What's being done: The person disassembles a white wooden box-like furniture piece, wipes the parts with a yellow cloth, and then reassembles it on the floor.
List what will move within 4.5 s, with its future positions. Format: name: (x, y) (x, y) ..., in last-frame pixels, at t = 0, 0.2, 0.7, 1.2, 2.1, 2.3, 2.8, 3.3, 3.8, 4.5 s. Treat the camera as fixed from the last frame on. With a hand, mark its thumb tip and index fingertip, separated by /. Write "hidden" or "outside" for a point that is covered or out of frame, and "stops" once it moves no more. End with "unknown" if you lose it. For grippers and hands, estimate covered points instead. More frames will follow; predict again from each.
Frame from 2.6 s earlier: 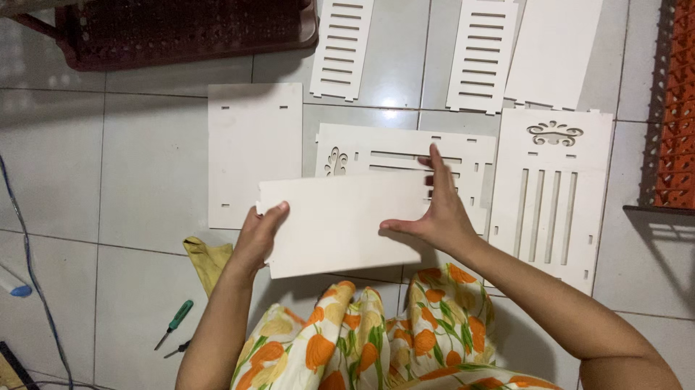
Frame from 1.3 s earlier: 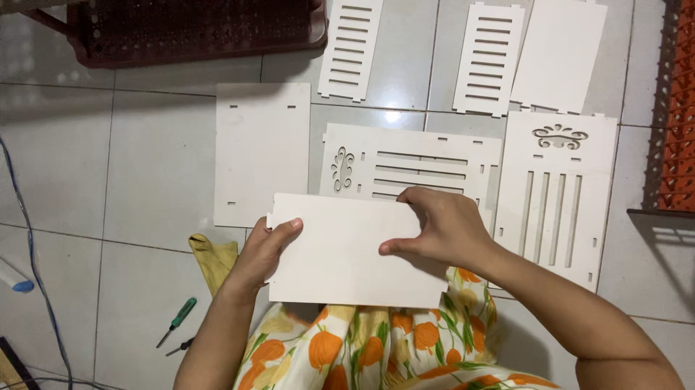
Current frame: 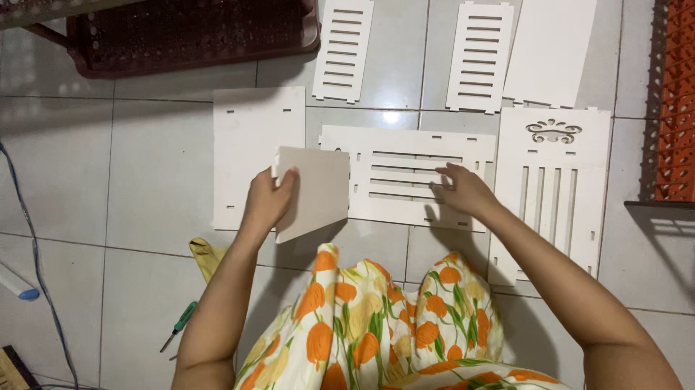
plain white tabbed panel: (313, 193) (323, 180) (336, 165) (347, 166) (352, 160) (352, 166) (352, 167) (359, 164) (361, 156) (361, 156)
small white slatted panel: (479, 57) (479, 57) (479, 57) (479, 57) (479, 57) (479, 57) (479, 57) (479, 57) (488, 24) (497, 39)
left hand: (292, 169)/(291, 173) (309, 158)/(304, 162) (326, 141)/(323, 150) (343, 141)/(336, 144) (351, 135)/(346, 135) (349, 140)/(343, 139) (349, 145)/(338, 136) (358, 154)/(333, 134) (327, 168)/(312, 156) (347, 144)/(336, 118)
right hand: (433, 184)/(436, 168) (443, 212)/(437, 176) (452, 216)/(435, 180) (453, 211)/(435, 179) (452, 209)/(434, 181) (453, 210)/(434, 180) (454, 206)/(437, 180) (477, 121)/(503, 101) (445, 94)/(501, 80) (476, 114)/(478, 96)

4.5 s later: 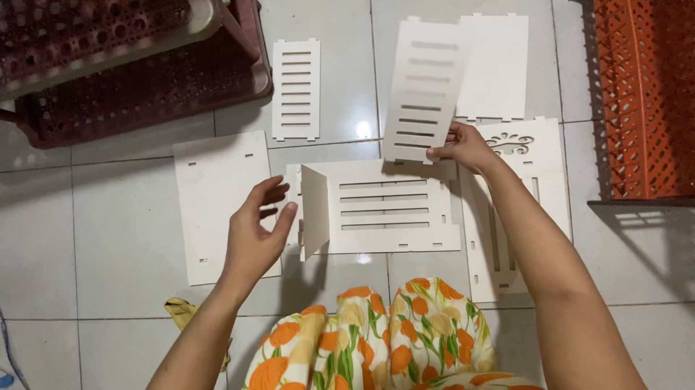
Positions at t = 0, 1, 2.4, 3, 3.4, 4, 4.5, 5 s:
small white slatted panel: (426, 92) (439, 150) (433, 157) (421, 139) stops
small white slatted panel: (295, 90) (295, 90) (295, 90) (301, 90) (295, 25) (453, 208) (432, 234) (434, 246)
left hand: (292, 205)/(280, 179) (315, 220)/(303, 182) (274, 154)/(255, 137) (312, 132)/(276, 119) (288, 104)/(280, 95) (319, 196)/(270, 149) (309, 208)/(289, 174) (309, 209)/(290, 174)
right hand: (430, 151)/(431, 134) (436, 163)/(436, 150) (444, 172)/(448, 162) (472, 198)/(471, 178) (428, 203)/(424, 184) (460, 223)/(459, 212) (442, 239)/(438, 230) (441, 249)/(432, 238)

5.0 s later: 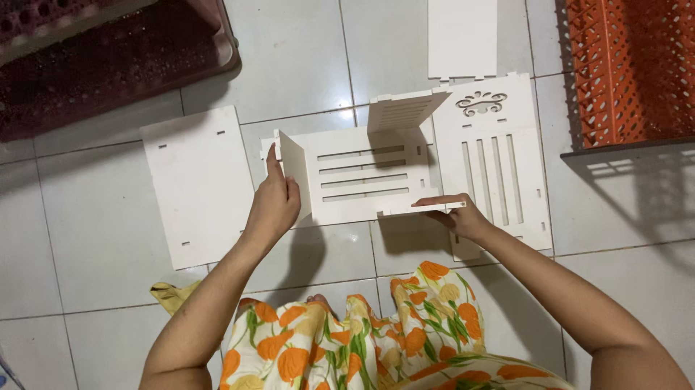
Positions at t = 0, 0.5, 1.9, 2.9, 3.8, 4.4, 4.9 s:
plain white tabbed panel: (294, 175) (295, 175) (286, 168) (283, 167) stops
plain white tabbed panel: (463, 32) (463, 32) (467, 24) outside (498, 132) (434, 142) (421, 137)
left hand: (289, 180)/(266, 145) (290, 179)/(267, 145) (277, 170)/(263, 149) (298, 148)/(250, 105) (440, 202)/(425, 129) (282, 166)/(244, 126) (276, 176)/(245, 128)
right hand: (427, 215)/(417, 205) (425, 216)/(417, 207) (445, 79)/(503, 42) (544, 69)/(548, 42) (550, 126)/(547, 92) (457, 139)/(471, 115) (438, 142)/(450, 128)

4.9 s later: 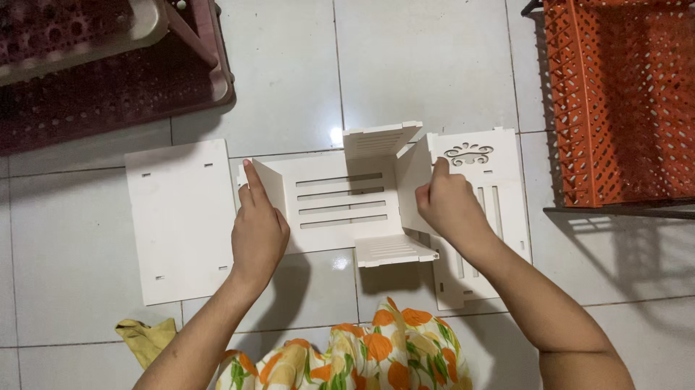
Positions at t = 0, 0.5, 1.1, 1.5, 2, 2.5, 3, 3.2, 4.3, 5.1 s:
large white slatted panel with ornamental cutout: (483, 214) (483, 214) (483, 214) (483, 214) (483, 214) (484, 210) (547, 185) (543, 151) (317, 211) (336, 228)
left hand: (268, 210)/(242, 163) (268, 211)/(242, 165) (271, 210)/(245, 165) (271, 209)/(245, 164) (270, 194)/(214, 158) (255, 191)/(195, 157) (225, 201)/(164, 171) (225, 202)/(161, 161) (184, 188)/(201, 198) (201, 191)/(218, 205)
right hand: (430, 187)/(440, 173) (426, 184)/(434, 175) (431, 181)/(438, 174) (420, 190)/(429, 176) (492, 203)/(532, 183) (499, 227)/(534, 208) (547, 189)/(582, 170) (600, 174)/(641, 154) (449, 184)/(452, 168) (456, 190)/(459, 177)

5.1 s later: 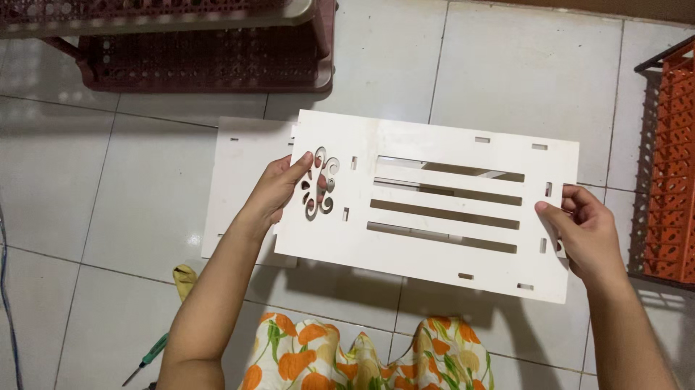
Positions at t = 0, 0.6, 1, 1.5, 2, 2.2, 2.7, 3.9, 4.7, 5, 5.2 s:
large white slatted panel with ornamental cutout: (429, 204) (426, 203) (428, 205) (429, 205) (429, 207) (431, 205) (430, 205) (428, 189) (426, 181) stops
left hand: (311, 152)/(319, 168) (311, 153)/(318, 169) (313, 153)/(320, 170) (315, 153)/(321, 170) (315, 153)/(322, 171) (317, 153)/(324, 170) (297, 154)/(330, 169) (322, 190)/(326, 179) (317, 187)/(318, 177) stops
right hand: (539, 207)/(544, 196) (537, 208)/(543, 199) (538, 210)/(544, 199) (540, 208)/(545, 198) (545, 210)/(550, 200) (544, 208)/(551, 197) (544, 205)/(550, 194) (549, 132)/(564, 107) (555, 120)/(522, 126) (567, 117)/(535, 127) (566, 121)/(538, 130)

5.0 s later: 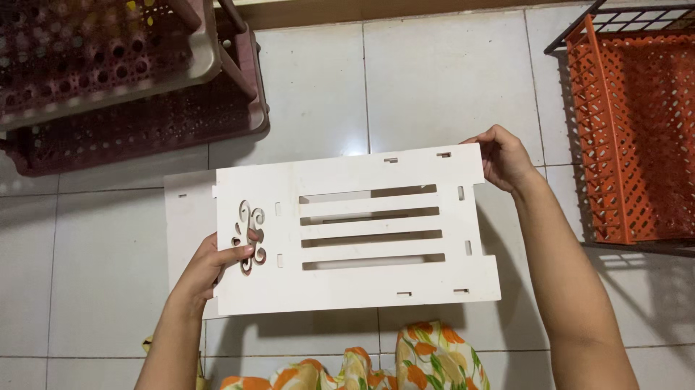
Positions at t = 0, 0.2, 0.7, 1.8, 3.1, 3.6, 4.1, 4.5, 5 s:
large white slatted panel with ornamental cutout: (354, 230) (352, 230) (350, 229) (349, 229) (347, 225) (347, 224) (341, 223) stops
right hand: (484, 135)/(458, 147) (485, 137)/(462, 149) (465, 149)/(456, 151) (457, 163)/(451, 154) (447, 157)/(441, 153) (471, 174)/(454, 160) (452, 182)/(440, 164) (454, 186)/(441, 156) (453, 192)/(438, 165)

